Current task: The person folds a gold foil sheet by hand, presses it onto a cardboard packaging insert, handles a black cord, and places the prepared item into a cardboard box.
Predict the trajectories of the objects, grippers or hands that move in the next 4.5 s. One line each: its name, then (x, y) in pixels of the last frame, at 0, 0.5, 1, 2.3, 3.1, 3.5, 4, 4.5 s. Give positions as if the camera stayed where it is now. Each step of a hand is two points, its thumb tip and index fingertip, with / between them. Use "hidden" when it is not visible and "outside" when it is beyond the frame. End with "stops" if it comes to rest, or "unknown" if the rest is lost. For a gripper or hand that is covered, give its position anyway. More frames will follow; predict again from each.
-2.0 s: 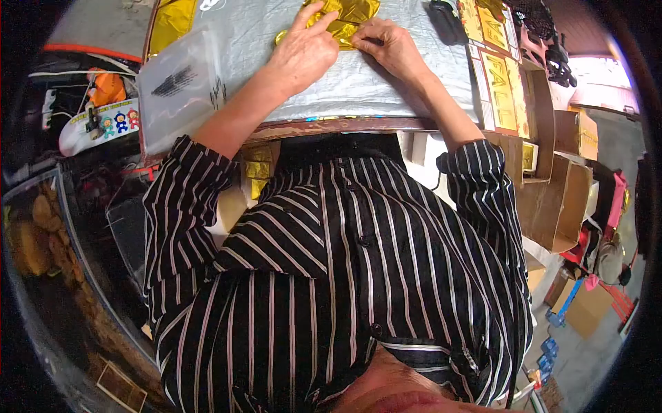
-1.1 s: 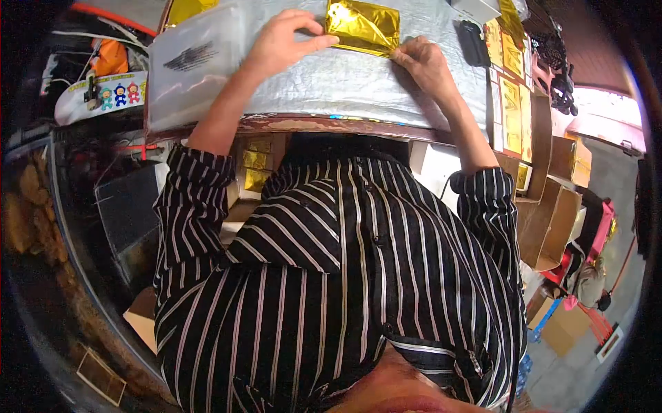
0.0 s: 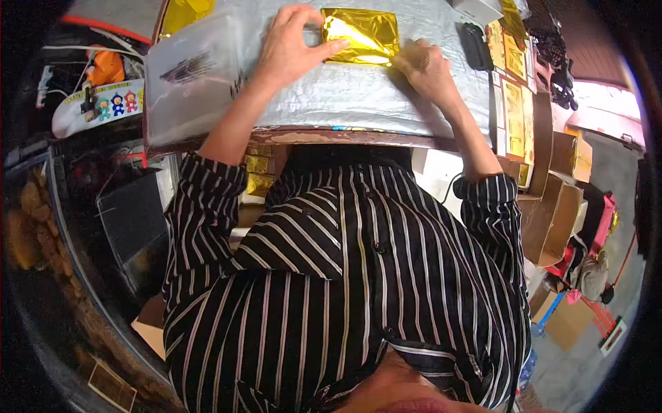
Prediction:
left hand: (342, 42)/(329, 21) (364, 37)/(352, 26) (361, 37)/(352, 27) (358, 28)/(352, 6) (353, 61)/(357, 22) (348, 54)/(359, 33) (342, 57)/(351, 47) (303, 3)/outside
right hand: (395, 59)/(398, 58) (395, 61)/(400, 58) (396, 60)/(400, 58) (368, 87)/(374, 45) (371, 86)/(378, 47) (357, 79)/(365, 48) (357, 78)/(368, 46) (401, 49)/(391, 50)

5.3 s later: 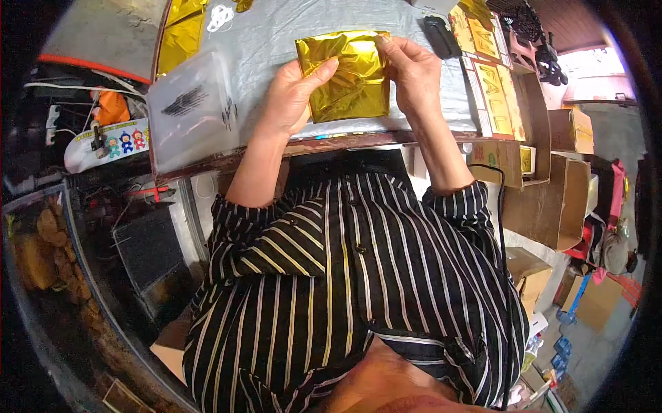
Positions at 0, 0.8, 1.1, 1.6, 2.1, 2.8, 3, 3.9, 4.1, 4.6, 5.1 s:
folded gold foil sheet: (345, 75) (342, 72) (344, 76) (346, 79) (355, 75) (423, 48) (496, 62) (555, 103) (557, 103) (558, 100) (349, 62)
cardboard packaging insert: (479, 34) (479, 34) (479, 34) (479, 34) (479, 34) (479, 34) (479, 35) (478, 37) (481, 36) (508, 23) (346, 73)
left hand: (332, 63)/(342, 52) (327, 61)/(334, 54) (322, 50)/(328, 35) (329, 42)/(333, 34) (309, 35)/(327, 34) (397, 73)/(396, 62) (455, 54)/(452, 45) (475, 55)/(471, 51) (480, 49)/(475, 48) outside (302, 25)/(301, 19)
right hand: (381, 41)/(376, 41) (381, 71)/(375, 71) (382, 75)/(379, 78) (383, 76)/(381, 81) (388, 72)/(386, 79) (453, 62)/(446, 65) (517, 86)/(512, 80) (561, 123)/(557, 119) (563, 123)/(559, 118) (562, 121)/(555, 112) (382, 51)/(380, 61)

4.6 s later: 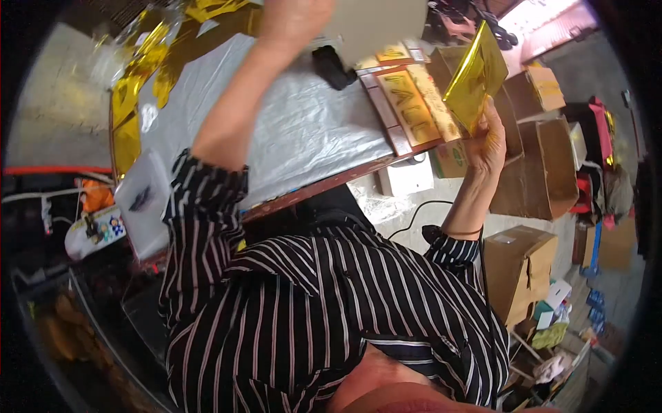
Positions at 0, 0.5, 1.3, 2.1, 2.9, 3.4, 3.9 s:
folded gold foil sheet: (477, 77) (236, 143) (242, 135) (249, 124) (280, 98) (235, 136) (236, 142)
cardboard packaging insert: (378, 23) (256, 140) (242, 144) stops
small white ribbon coil: hidden hidden hidden (146, 121) (228, 145) hidden hidden
left hand: outside (202, 113)/(202, 106) (180, 149)/(174, 136) (139, 121)/(139, 122) (231, 154)/(230, 152) (233, 188)/(195, 140) (230, 185)/(193, 143)
right hand: (488, 101)/(479, 93) (256, 124)/(260, 131) (259, 123)/(263, 131) (272, 116)/(271, 121) (303, 95)/(299, 98) (256, 124)/(257, 130) (251, 129)/(256, 137)

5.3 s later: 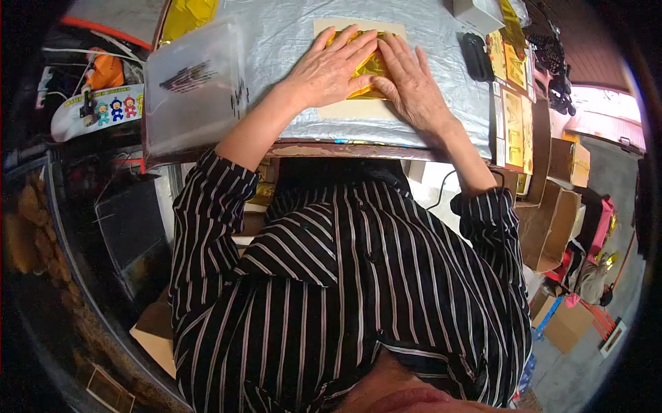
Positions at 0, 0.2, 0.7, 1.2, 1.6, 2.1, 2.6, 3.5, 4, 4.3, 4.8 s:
left hand: (374, 78)/(375, 39) (373, 76)/(376, 38) (355, 93)/(360, 39) (352, 98)/(354, 36) (358, 49)/(353, 22) (368, 33)/(355, 31) (368, 44)/(352, 32) (356, 30)/(350, 20) (383, 95)/(378, 35) unknown
right hand: (377, 80)/(386, 41) (379, 79)/(382, 40) (382, 85)/(385, 43) (386, 98)/(389, 45) (389, 87)/(387, 44) (387, 89)/(388, 45) unknown

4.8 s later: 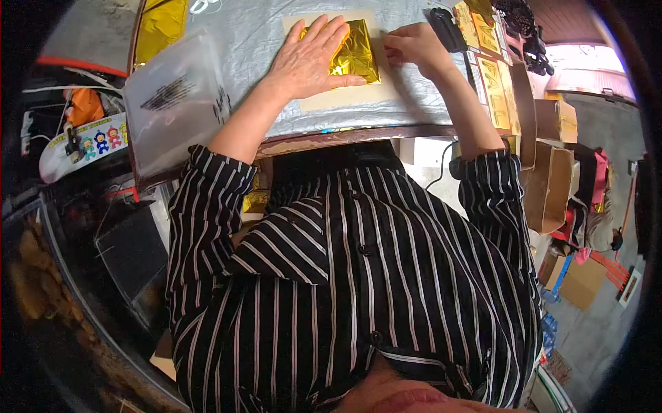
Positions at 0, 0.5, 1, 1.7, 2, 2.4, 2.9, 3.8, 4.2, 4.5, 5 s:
folded gold foil sheet: (341, 55) (345, 48) (370, 72) (415, 75) (428, 92) (431, 91) (434, 89) (422, 105) (424, 85) (437, 67) (401, 48)
cardboard packaging insert: (338, 59) (343, 53) (367, 69) (405, 77) (419, 92) (422, 91) (427, 89) (418, 105) (421, 87) (432, 70) (397, 52)
clear plastic bag with black print: (176, 99) (176, 99) (176, 99) (176, 99) (176, 99) (176, 99) (176, 99) (176, 99) (176, 99) (191, 86) (196, 83)
left hand: (360, 85)/(345, 24) (342, 36)/outside (327, 82)/(329, 68) (370, 77)/(366, 61) outside unknown
right hand: (384, 40)/(383, 41) (378, 47)/(377, 52) (412, 78)/(406, 72) (446, 88)/(439, 85) (462, 100)/(455, 96) unknown

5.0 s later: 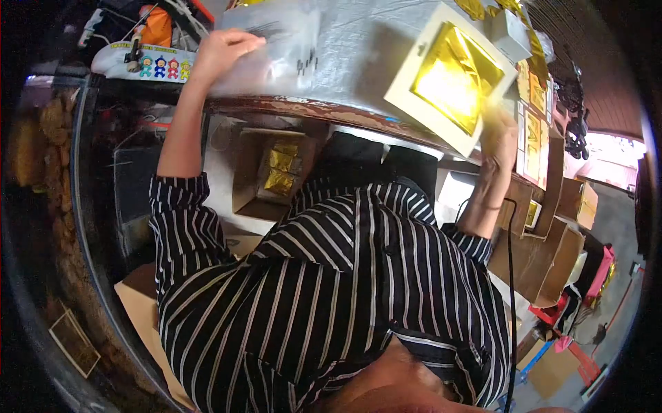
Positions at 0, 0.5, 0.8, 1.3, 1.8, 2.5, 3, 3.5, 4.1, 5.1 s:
folded gold foil sheet: (456, 77) (470, 76) (455, 101) (455, 92) (456, 86) (453, 85) (440, 80) (427, 69) (449, 50) (442, 52)
cardboard packaging insert: (452, 78) (465, 79) (452, 104) (454, 96) (454, 90) (452, 90) (439, 84) (424, 73) (444, 53) (436, 55)
clear plastic bag with black print: (271, 46) (370, 49) (402, 69) (407, 76) (412, 77) (412, 73) (410, 72) (397, 64) (398, 18) (415, 40)
left hand: (256, 43)/(256, 40) (395, 45)/(390, 40) (404, 61)/(397, 52) (409, 75)/(396, 72) (419, 76)/(406, 73) (422, 78)/(412, 78) (421, 73)/(410, 73) (417, 66)/(406, 66) (364, 37)/(386, 34) (400, 29)/(427, 28)
right hand: (488, 105)/(480, 102) (495, 97)/(489, 94) (484, 112)/(480, 112) (481, 101)/(479, 104) (482, 96)/(480, 99) (478, 94)/(477, 98) (465, 89)/(465, 93) (451, 78)/(455, 86) (475, 77)/(468, 74) (470, 77)/(464, 73)

